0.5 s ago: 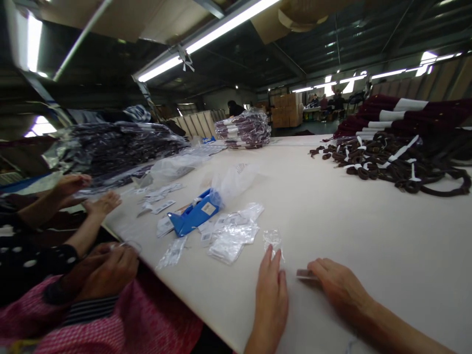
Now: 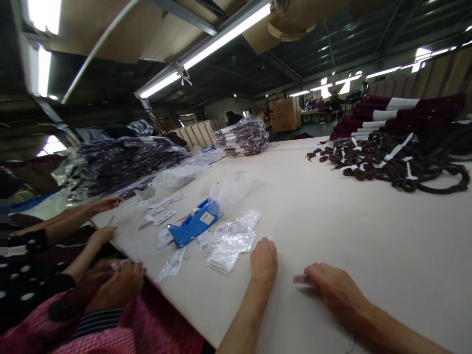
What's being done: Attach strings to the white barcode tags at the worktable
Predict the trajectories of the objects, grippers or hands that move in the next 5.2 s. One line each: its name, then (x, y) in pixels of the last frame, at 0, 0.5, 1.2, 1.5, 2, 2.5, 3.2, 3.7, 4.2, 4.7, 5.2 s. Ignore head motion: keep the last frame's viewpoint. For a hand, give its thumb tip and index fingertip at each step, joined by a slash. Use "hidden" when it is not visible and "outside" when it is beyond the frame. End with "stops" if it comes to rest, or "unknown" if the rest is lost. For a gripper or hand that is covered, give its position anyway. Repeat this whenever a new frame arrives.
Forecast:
white barcode tag with string: (303, 280) (340, 270) (337, 279) (338, 279) (343, 316) (342, 311) (336, 309) (334, 310) (330, 304) (331, 312) (327, 307)
small clear plastic bag: (268, 243) (294, 272) (297, 291) (285, 290) (292, 289) (294, 295) (279, 284) (283, 286) (283, 288) (283, 294) (292, 299)
left hand: (273, 250)/(278, 253) (290, 275)/(294, 285) (295, 288)/(295, 295) (286, 290)/(286, 295) (284, 299)/(294, 297) (289, 304)/(300, 303) (286, 305)/(301, 296) (284, 303)/(297, 294) (284, 305)/(296, 298) (281, 306)/(293, 298) (286, 311)/(300, 304)
right hand: (314, 280)/(312, 289) (325, 257)/(322, 261) (326, 264)/(316, 265) (329, 266)/(325, 269) (332, 304)/(328, 309) (329, 303)/(324, 306) (325, 299)/(321, 300) (323, 299)/(320, 300) (322, 296)/(318, 296) (325, 306)/(319, 306) (320, 298)/(317, 299)

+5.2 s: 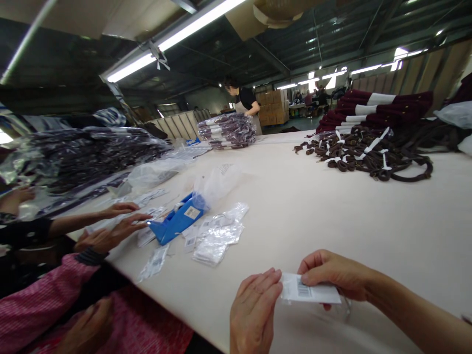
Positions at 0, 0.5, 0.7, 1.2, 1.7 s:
white barcode tag with string: (309, 289) (303, 290) (281, 270) (275, 294) (259, 310)
small clear plastic bag: (277, 286) (288, 284) (275, 276) (273, 316) (264, 344)
left hand: (271, 297)/(284, 290) (283, 297)/(294, 288) (273, 283)/(278, 282) (274, 296)/(281, 297) (258, 315)/(270, 308)
right hand: (303, 282)/(299, 283) (294, 270)/(287, 267) (301, 264)/(293, 234) (284, 271)/(273, 263) (262, 282)/(260, 289)

